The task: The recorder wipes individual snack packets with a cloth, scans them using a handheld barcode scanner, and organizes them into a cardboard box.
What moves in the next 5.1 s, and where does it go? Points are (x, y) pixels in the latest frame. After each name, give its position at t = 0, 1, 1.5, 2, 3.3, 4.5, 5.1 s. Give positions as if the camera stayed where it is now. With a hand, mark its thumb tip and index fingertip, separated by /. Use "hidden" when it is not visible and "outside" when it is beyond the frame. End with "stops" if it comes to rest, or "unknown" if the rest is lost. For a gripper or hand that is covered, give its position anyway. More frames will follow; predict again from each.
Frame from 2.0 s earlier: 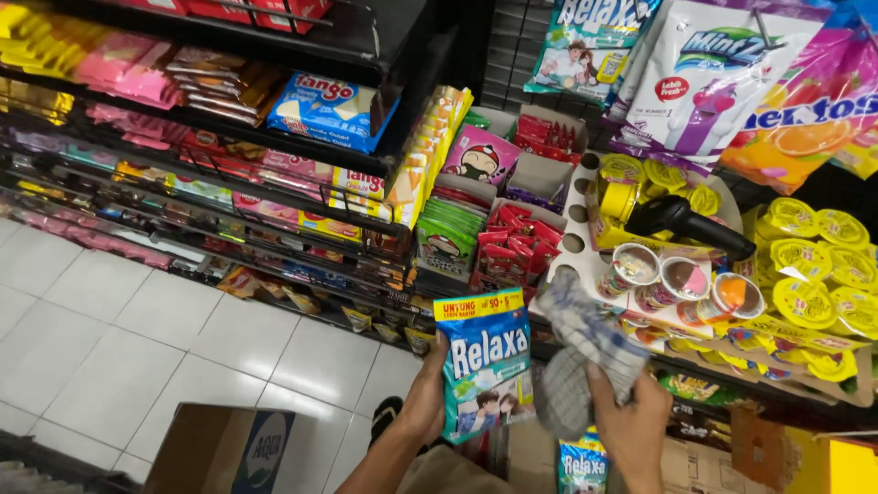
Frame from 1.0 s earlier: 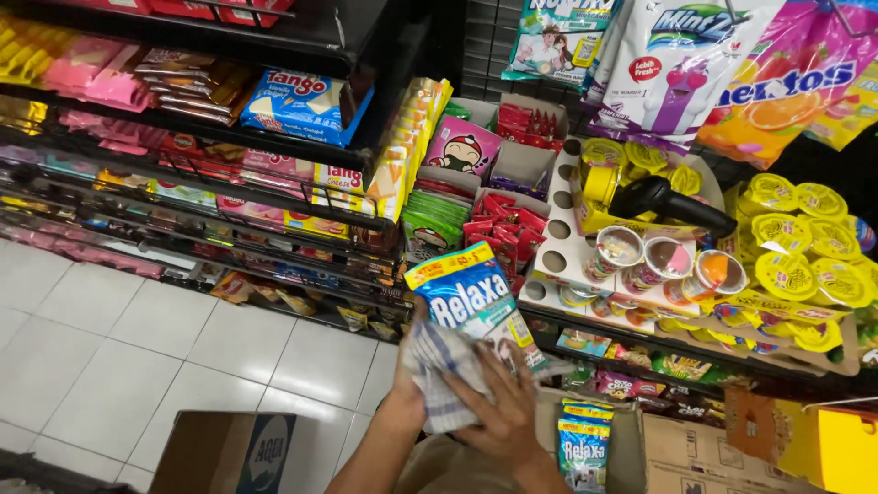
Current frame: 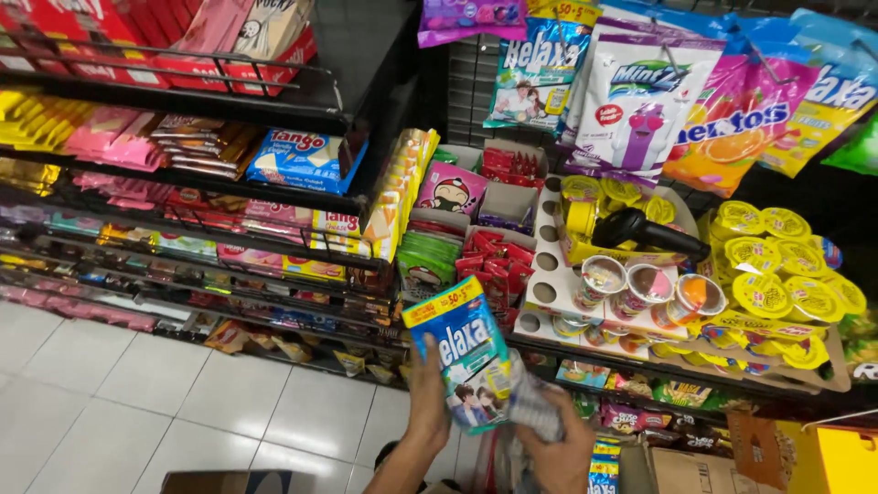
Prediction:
blue-teal Relaxa candy packet: (464, 357) (456, 383) (440, 392) (418, 370) (439, 413) (436, 319) (419, 337)
checkered cloth: (530, 412) (484, 365) (473, 362) (491, 405) (554, 414) stops
black handheld barcode scanner: (648, 233) (648, 233) (648, 233) (648, 233) (648, 233) (538, 437) (527, 415)
left hand: (420, 339)/(429, 327) (438, 351)/(474, 348) (429, 352)/(463, 350) (394, 358)/(425, 344) (397, 373)/(458, 367) (382, 302)/(460, 269) (399, 315)/(441, 286)
right hand: (517, 421)/(535, 391) (470, 369)/(480, 321) (454, 390)/(467, 330) (482, 414)/(503, 384) (608, 349)/(607, 342) (524, 461)/(529, 437) (535, 450)/(546, 395)

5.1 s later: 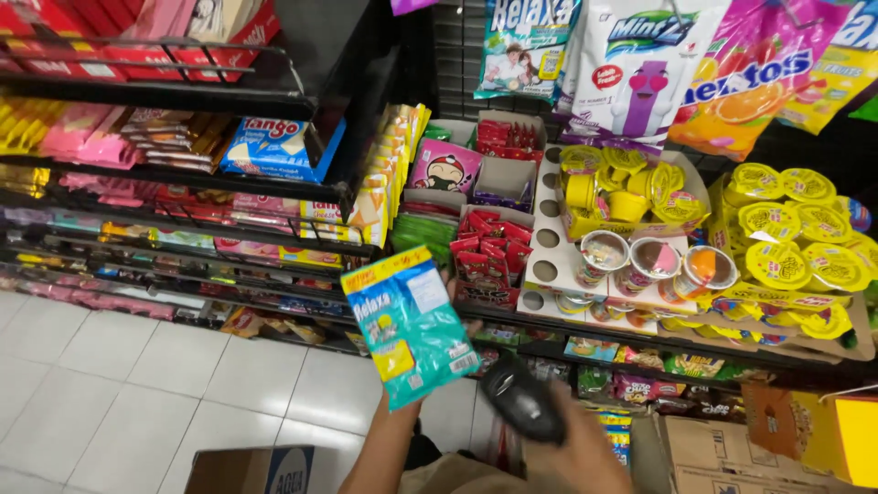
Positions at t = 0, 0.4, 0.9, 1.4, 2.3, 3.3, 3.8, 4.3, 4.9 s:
blue-teal Relaxa candy packet: (409, 327) (434, 373) (440, 336) (558, 159) (533, 101) (531, 101) (533, 99) (534, 101) (531, 45)
black handheld barcode scanner: (524, 401) (683, 207) (637, 187) (676, 206) stops
left hand: (386, 305)/(430, 272) (438, 344)/(466, 328) (420, 317)/(457, 306) (482, 245)/(471, 205) (401, 352)/(413, 347) (418, 354)/(430, 353) (422, 353)/(435, 353) (420, 273)/(421, 246) (527, 109)/(524, 36)
right hand: (535, 434)/(545, 378) (682, 240)/(701, 199) (621, 228)/(633, 185) (589, 158)/(583, 152) (551, 89)/(554, 73) (546, 86)/(565, 15) (548, 79)/(568, 6) (549, 81)/(569, 10) (532, 65)/outside

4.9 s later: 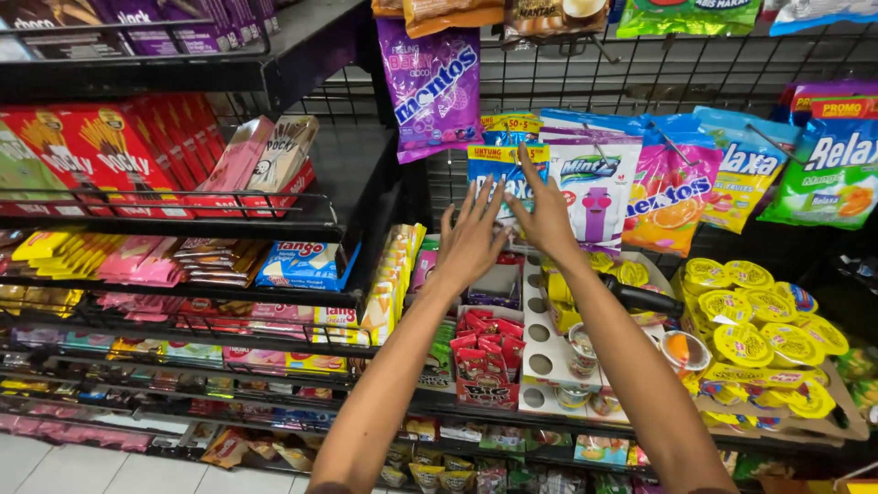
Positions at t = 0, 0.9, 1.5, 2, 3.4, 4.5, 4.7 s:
blue-teal Relaxa candy packet: (508, 185) (508, 169) (494, 206) stops
checkered cloth: outside outside outside outside outside (517, 419) (489, 457)
blue-teal Relaxa candy packet: outside outside outside outside outside (483, 488) (481, 458)
left hand: (507, 231)/(499, 183) (506, 249)/(503, 201) outside outside (450, 492)/outside (465, 463)/(491, 472) (448, 455)/(475, 448)
right hand: (508, 201)/(524, 145) (510, 249)/(521, 190) outside outside outside (508, 430)/(518, 389) (480, 460)/(490, 418)

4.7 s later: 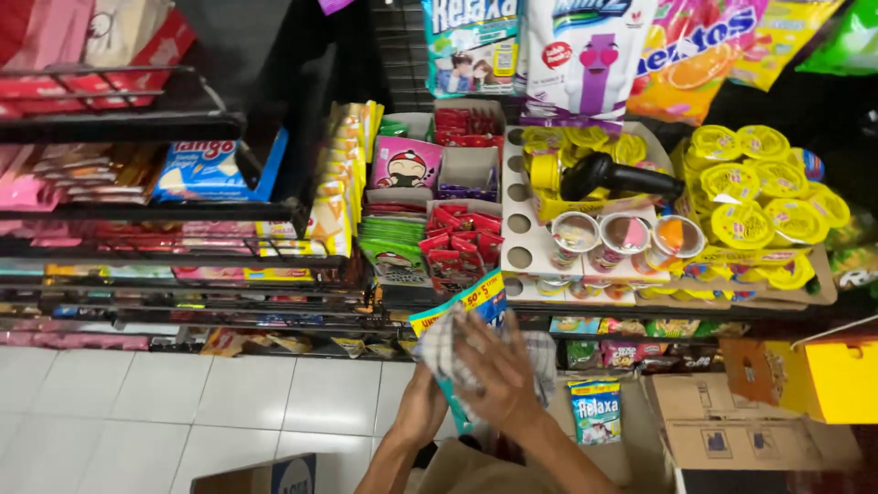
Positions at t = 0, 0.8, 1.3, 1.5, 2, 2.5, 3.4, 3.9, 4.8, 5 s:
checkered cloth: (473, 357) (453, 345) (471, 380) (469, 345) (459, 366) (497, 354) (503, 359) (425, 348) (422, 380) (484, 332)
blue-teal Relaxa candy packet: (464, 343) (482, 331) (458, 320) (456, 327) (451, 313) (430, 327) (468, 337) (470, 344) (476, 315) (471, 338)
left hand: (430, 349)/(457, 336) (393, 337)/(449, 316) (396, 333)/(437, 317) (392, 326)/(432, 312) (393, 334)/(438, 319) (348, 342)/(394, 308) (419, 351)/(454, 338) (405, 353)/(448, 332) (423, 359)/(453, 331) (439, 359)/(464, 329)
right hand: (464, 357)/(472, 316) (424, 365)/(427, 320) (426, 395)/(423, 344) (451, 377)/(449, 334) (437, 388)/(438, 333) (478, 355)/(489, 306) (465, 364)/(502, 298) (411, 359)/(403, 306) (421, 390)/(429, 328) (474, 318)/(490, 272)

